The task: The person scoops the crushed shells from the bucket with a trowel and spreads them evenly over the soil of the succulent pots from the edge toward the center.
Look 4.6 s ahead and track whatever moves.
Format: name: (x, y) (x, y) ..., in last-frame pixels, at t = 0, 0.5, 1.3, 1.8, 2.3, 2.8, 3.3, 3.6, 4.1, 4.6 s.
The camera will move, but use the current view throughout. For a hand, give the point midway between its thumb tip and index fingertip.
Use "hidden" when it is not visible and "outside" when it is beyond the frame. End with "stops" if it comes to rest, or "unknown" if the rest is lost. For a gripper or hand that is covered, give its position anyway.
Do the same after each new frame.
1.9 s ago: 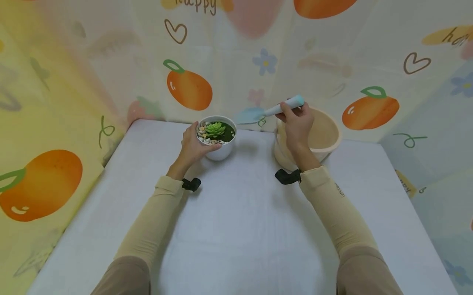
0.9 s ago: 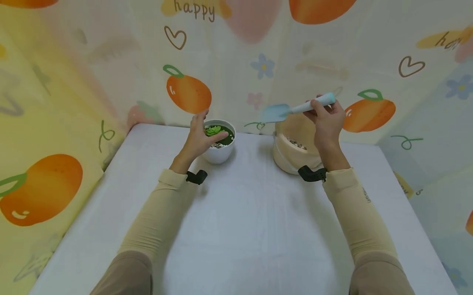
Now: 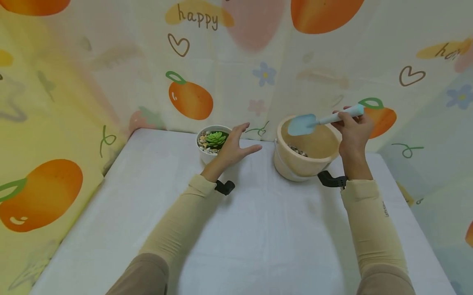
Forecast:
light blue trowel: (325, 120) (322, 131) (311, 137) (305, 136) (301, 138) (302, 139) (302, 138) (303, 138) (306, 139) (310, 138)
left hand: (250, 135) (264, 140) (276, 143) (281, 142) stops
right hand: (334, 110) (327, 119) (306, 130) (302, 129) (295, 129) (295, 130) (296, 130) (299, 129) (304, 128) (314, 123)

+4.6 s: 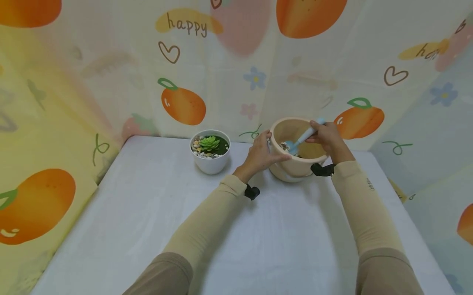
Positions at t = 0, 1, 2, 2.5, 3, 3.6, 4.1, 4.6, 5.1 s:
light blue trowel: (302, 138) (310, 134) (312, 131) (312, 130) (309, 129) (306, 129) (301, 129) (293, 130) (284, 128)
scoop of crushed shells: (285, 147) (288, 140) (290, 133) (289, 132) (285, 131) (282, 131) (277, 131) (269, 131) (260, 129)
left hand: (276, 144) (276, 144) (273, 143) (272, 143) (270, 141) (263, 140) (257, 138) (248, 138) (236, 134)
right hand: (305, 124) (323, 119) (329, 118) (329, 118) (326, 118) (323, 118) (318, 119) (309, 119) (300, 118)

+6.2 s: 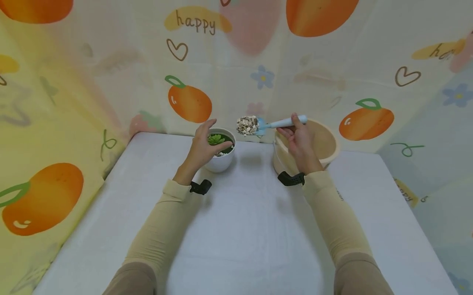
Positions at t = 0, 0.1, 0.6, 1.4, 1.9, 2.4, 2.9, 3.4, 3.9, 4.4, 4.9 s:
light blue trowel: (271, 125) (269, 124) (256, 122) (240, 129) (239, 131) (239, 133) (237, 134) (237, 134) (236, 134) stops
scoop of crushed shells: (247, 125) (244, 125) (233, 124) (218, 130) (218, 133) (217, 136) (218, 136) (217, 137) (216, 136) stops
left hand: (220, 132) (218, 133) (207, 135) (204, 142) (205, 144) stops
right hand: (288, 115) (285, 114) (272, 112) (255, 119) (253, 121) (251, 124) (251, 124) (250, 124) (249, 124) (247, 123) (243, 122)

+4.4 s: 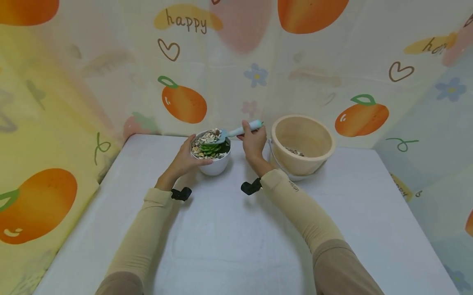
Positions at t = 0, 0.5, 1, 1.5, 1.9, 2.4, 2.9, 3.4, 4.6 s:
right hand: (242, 123) (237, 122) (235, 123) (232, 124) (231, 124) (229, 124) stops

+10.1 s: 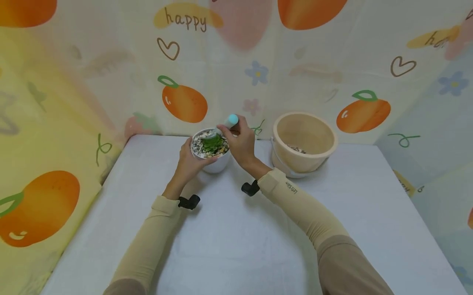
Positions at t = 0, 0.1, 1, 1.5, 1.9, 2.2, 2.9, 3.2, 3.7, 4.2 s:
light blue trowel: (221, 129) (221, 128) (228, 126) (233, 126) (237, 126) (238, 129) (246, 128) (249, 127) (259, 128) (275, 122)
right hand: (219, 122) (218, 122) (226, 115) (230, 114) (235, 114) (237, 117) (252, 117) (255, 116) (266, 117) (286, 110)

